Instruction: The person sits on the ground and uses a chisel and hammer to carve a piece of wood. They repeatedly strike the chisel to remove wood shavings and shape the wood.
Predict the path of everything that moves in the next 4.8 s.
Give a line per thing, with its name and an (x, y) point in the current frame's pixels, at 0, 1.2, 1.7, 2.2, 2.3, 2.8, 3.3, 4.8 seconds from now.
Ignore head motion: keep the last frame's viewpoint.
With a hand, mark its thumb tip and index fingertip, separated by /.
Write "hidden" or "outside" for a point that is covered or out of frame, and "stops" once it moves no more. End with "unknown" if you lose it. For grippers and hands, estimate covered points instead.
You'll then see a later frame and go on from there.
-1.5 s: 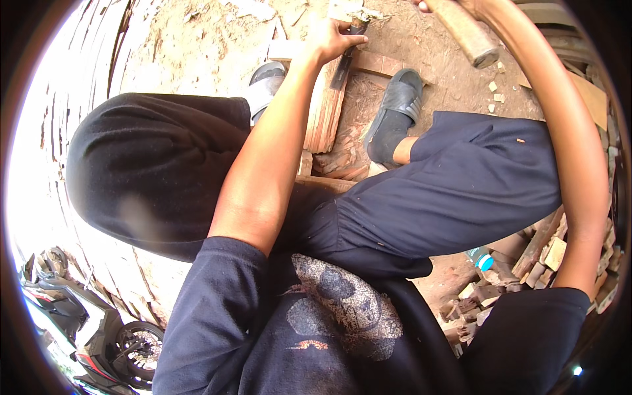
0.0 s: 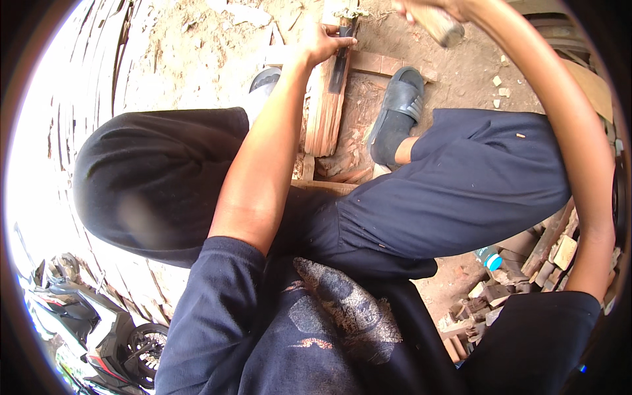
hammer with wooden handle: (427, 16) (394, 27) (473, 7) (434, 19) (454, 12) (437, 18) (395, 27) (419, 53)
metal chisel with frayed handle: (344, 47) (335, 78) (341, 57) (339, 59) (338, 60) (333, 59) (333, 80) (334, 77)
left hand: (356, 42)/(345, 36) (350, 75)/(338, 67) (352, 56)/(339, 55) (348, 60)/(340, 53) (349, 60)/(340, 52) (343, 54)/(332, 48) (341, 77)/(329, 67) (344, 76)/(335, 66)
right hand: outside (379, 28)/(389, 39) outside outside/(392, 12) outside outside (380, 20)/(383, 32) (407, 43)/(398, 38)

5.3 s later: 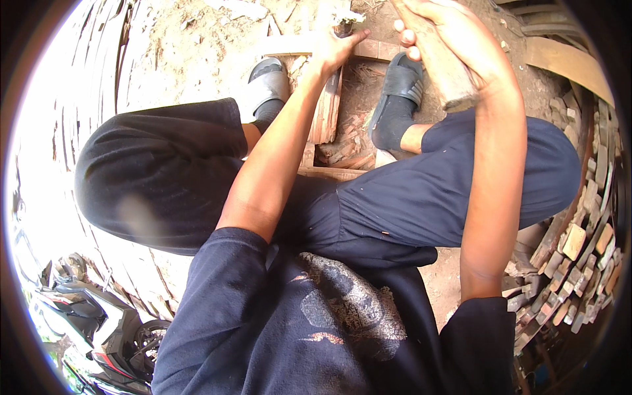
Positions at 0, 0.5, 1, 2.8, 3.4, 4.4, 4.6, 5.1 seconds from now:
hammer with wooden handle: (428, 41) (408, 43) (429, 24) (446, 19) (450, 27) (420, 34) (415, 28) (417, 25)
metal chisel with frayed handle: (340, 41) (330, 27) (336, 32) (341, 39) (340, 37) (339, 38) (338, 37) (331, 40)
left hand: (368, 33)/(353, 25) (354, 8)/(347, 15) (356, 12)/(348, 10) (358, 25)/(355, 27) (361, 28)/(351, 21) (362, 25)/(348, 17) (355, 26)/(349, 21) (344, 27)/(329, 25)
right hand: outside (383, 2)/(370, 11) outside outside outside outside (382, 1)/(381, 14) outside/(379, 10)

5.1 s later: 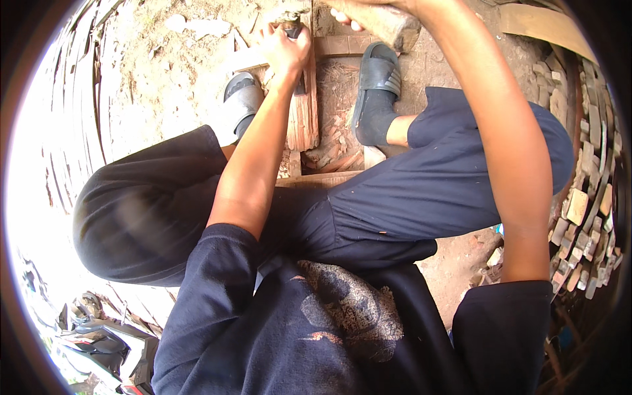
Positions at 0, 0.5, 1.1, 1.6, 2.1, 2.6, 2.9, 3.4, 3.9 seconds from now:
hammer with wooden handle: (373, 17) (372, 17) (368, 30) (382, 32) (394, 31) (384, 34) (375, 30) (379, 40) (380, 51)
metal chisel with frayed handle: (294, 45) (297, 47) (304, 47) (306, 47) (308, 47) (302, 48) (304, 52) (308, 57) (309, 60)
left hand: (304, 30)/(289, 30) (307, 34)/(286, 32) (315, 36)/(296, 34) (317, 37)/(298, 36) (318, 39)/(303, 37) (311, 38)/(296, 36) (316, 43)/(299, 43) (318, 48)/(298, 44) (320, 51)/(302, 49)
right hand: outside/(330, 9) outside/(334, 7) outside/(325, 16) outside/(347, 16) outside/(350, 8) outside outside/(347, 20) (352, 2)/(355, 26) outside/(350, 33)

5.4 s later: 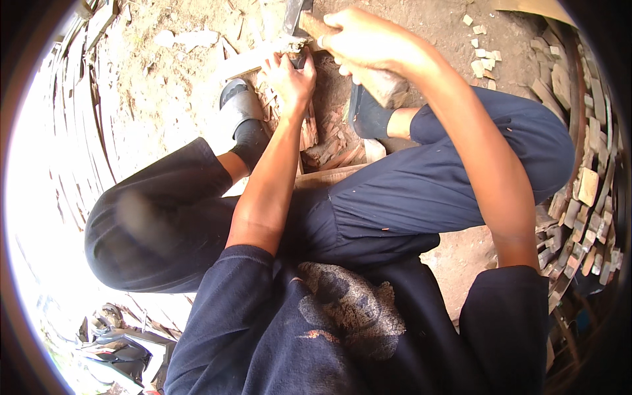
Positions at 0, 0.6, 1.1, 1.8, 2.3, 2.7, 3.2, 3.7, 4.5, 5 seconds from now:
hammer with wooden handle: (338, 47) (348, 44) (345, 47) (348, 55) (340, 57) (343, 59) (341, 75) (370, 80) (364, 82) (357, 81)
metal chisel with frayed handle: (298, 69) (300, 70) (305, 71) (302, 76) (303, 80) (303, 81) (304, 89) (296, 104) (311, 100) (308, 101)
left hand: (309, 54)/(290, 59) (312, 63)/(288, 58) (315, 61)/(295, 60) (315, 67)/(288, 62) (315, 72)/(289, 66) (316, 75)/(290, 67) (318, 73)/(290, 71) (312, 100)/(286, 91) (320, 95)/(310, 94) (320, 97)/(303, 83)
right hand: (327, 28)/(330, 44) (327, 24)/(332, 36) (322, 39)/(325, 33) (329, 45)/(335, 43) (329, 54)/(333, 47) (333, 57)/(334, 41) (331, 73)/(332, 69) (354, 63)/(346, 55) (351, 68)/(342, 64) (345, 74)/(339, 61)

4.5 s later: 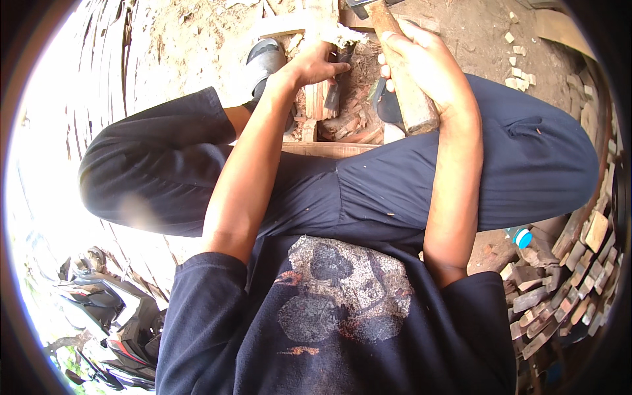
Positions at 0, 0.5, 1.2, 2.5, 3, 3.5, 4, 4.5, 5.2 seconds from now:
hammer with wooden handle: (395, 51) (387, 50) (389, 50) (381, 52) (377, 47) (389, 36) (390, 41) (380, 35) (373, 49)
left hand: (348, 66)/(339, 65) (347, 70)/(334, 53) (356, 62)/(340, 42) (344, 61)/(323, 53) (349, 64)/(331, 53) (350, 64)/(333, 55) (351, 65)/(335, 56) (350, 65)/(337, 59) (347, 68)/(330, 65)
right hand: (383, 34)/(375, 32) (376, 39)/(373, 31) (374, 38)/(375, 22) (370, 51)/(368, 36) (359, 42)/(360, 24) (367, 22)/(366, 5) (365, 25)/(368, 12) (364, 21)/(360, 13) (361, 43)/(363, 28)

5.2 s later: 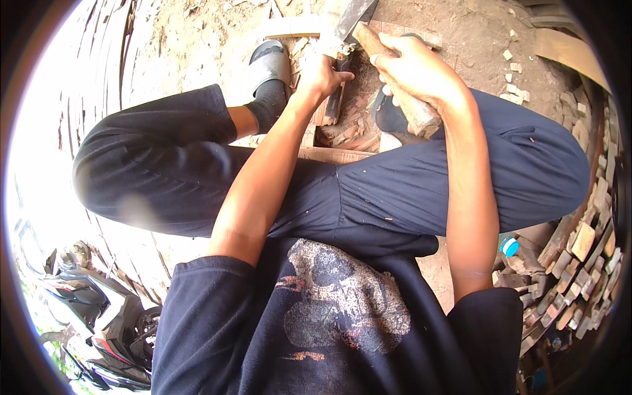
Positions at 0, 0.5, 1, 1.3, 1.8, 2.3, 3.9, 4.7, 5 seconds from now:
hammer with wooden handle: (383, 61) (387, 66) (380, 68) (413, 58) (402, 69) (406, 54) (420, 79) (396, 78) (398, 79)
metal chisel with frayed handle: (338, 79) (336, 81) (338, 82) (341, 79) (341, 82) (339, 80) (349, 73) (302, 38) (337, 43)
left hand: (352, 75)/(334, 71) (348, 77)/(332, 69) (354, 80)/(337, 75) (352, 80)/(336, 75) (352, 83)/(336, 74) (350, 83)/(337, 74) (364, 76)/(346, 68) (311, 23)/(293, 27) (354, 36)/(335, 30)
right hand: (373, 54)/(375, 39) (377, 61)/(380, 46) (372, 68)/(372, 48) (395, 41)/(401, 21) (388, 59)/(393, 33) (391, 36)/(398, 15) (416, 70)/(418, 46) (392, 66)/(390, 61) (393, 70)/(390, 69)

